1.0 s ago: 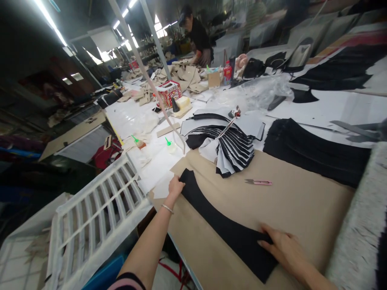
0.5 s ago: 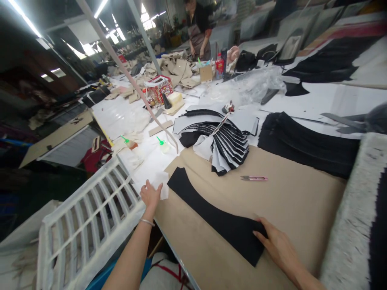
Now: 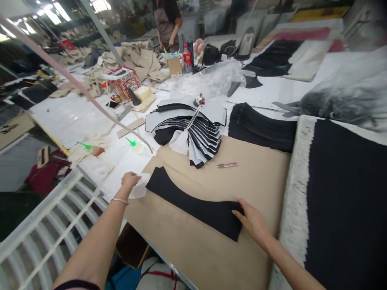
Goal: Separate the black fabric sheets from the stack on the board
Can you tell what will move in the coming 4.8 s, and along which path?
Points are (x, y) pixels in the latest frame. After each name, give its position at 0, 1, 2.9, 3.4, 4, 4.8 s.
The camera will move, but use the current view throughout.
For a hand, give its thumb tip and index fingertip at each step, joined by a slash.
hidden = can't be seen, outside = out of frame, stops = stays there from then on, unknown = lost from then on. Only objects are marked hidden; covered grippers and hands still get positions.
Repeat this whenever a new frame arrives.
curved black fabric sheet: hidden (192, 203) (108, 182) outside outside outside
left hand: (137, 172)/(133, 174) (231, 215)/(230, 219) (126, 186)/(129, 191) outside (220, 249)/(209, 236) outside
right hand: (236, 210)/(235, 207) (256, 224)/(249, 220) (235, 225)/(234, 211) outside outside unknown

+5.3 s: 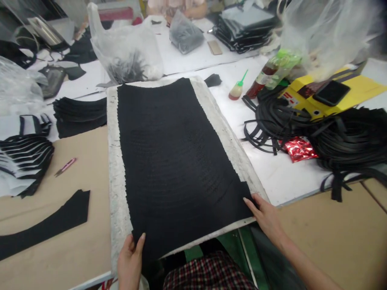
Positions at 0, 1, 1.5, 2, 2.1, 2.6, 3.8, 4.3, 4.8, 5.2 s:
curved black fabric sheet: (197, 226) (202, 222) (200, 220) (203, 220) (198, 220) (196, 225) (195, 222) stops
left hand: (145, 233)/(140, 238) (145, 227)/(143, 227) (142, 227)/(142, 227) (139, 228)/(140, 230) (138, 229)/(137, 230) (172, 232)/(165, 220) (147, 231)/(147, 220) (61, 224)/(57, 219) (67, 211)/(55, 213) (65, 212)/(60, 212)
right hand: (245, 198)/(252, 205) (240, 194)/(246, 199) unknown

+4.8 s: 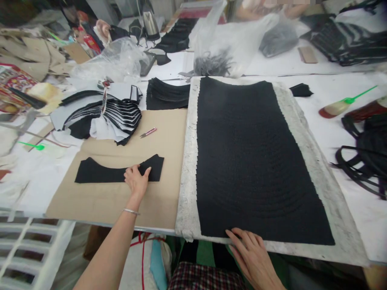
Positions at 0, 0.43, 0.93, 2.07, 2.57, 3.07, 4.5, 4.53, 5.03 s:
curved black fabric sheet: hidden hidden (120, 173) hidden hidden (6, 211) (212, 242) (211, 238) (283, 248)
left hand: (149, 167)/(139, 166) (147, 168)/(143, 166) (152, 167)/(148, 165) unknown
right hand: (233, 245)/(224, 230) (216, 236)/(209, 222) (190, 210)/(185, 202) (156, 173)/(151, 164) (156, 173)/(152, 164) (134, 177)/(139, 170) (270, 261)/(264, 258) (277, 261)/(269, 257) (358, 244)/(345, 238)

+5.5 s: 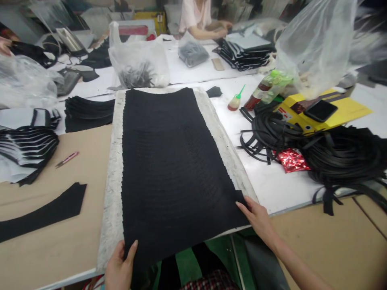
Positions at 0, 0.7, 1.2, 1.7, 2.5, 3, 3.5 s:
curved black fabric sheet: (189, 234) (197, 229) (198, 227) (197, 228) (187, 231) (197, 231) (197, 229)
left hand: (139, 239)/(135, 241) (140, 236)/(136, 242) (135, 236)/(135, 238) (133, 235)/(132, 242) (159, 233)/(147, 221) (157, 236)/(148, 222) (144, 233)/(143, 222)

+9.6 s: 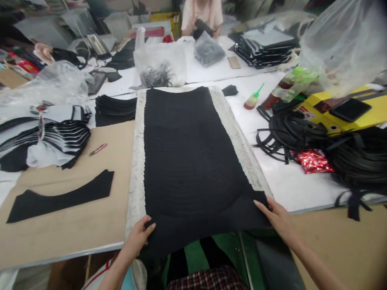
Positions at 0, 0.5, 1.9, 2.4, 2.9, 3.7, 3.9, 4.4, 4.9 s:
curved black fabric sheet: (204, 225) (208, 223) (210, 222) (211, 222) (208, 222) (213, 221) (213, 221) (207, 221) (206, 222)
left hand: (159, 221)/(156, 223) (159, 223)/(150, 218) (154, 223)/(148, 216) (173, 226)/(168, 216) stops
right hand: (255, 201)/(255, 202) (254, 199)/(256, 204) (249, 203)/(258, 211) (251, 200)/(260, 210) (251, 198)/(259, 208) (251, 201)/(256, 196) (251, 202)/(253, 200) (248, 203)/(244, 196) (241, 206)/(241, 193)

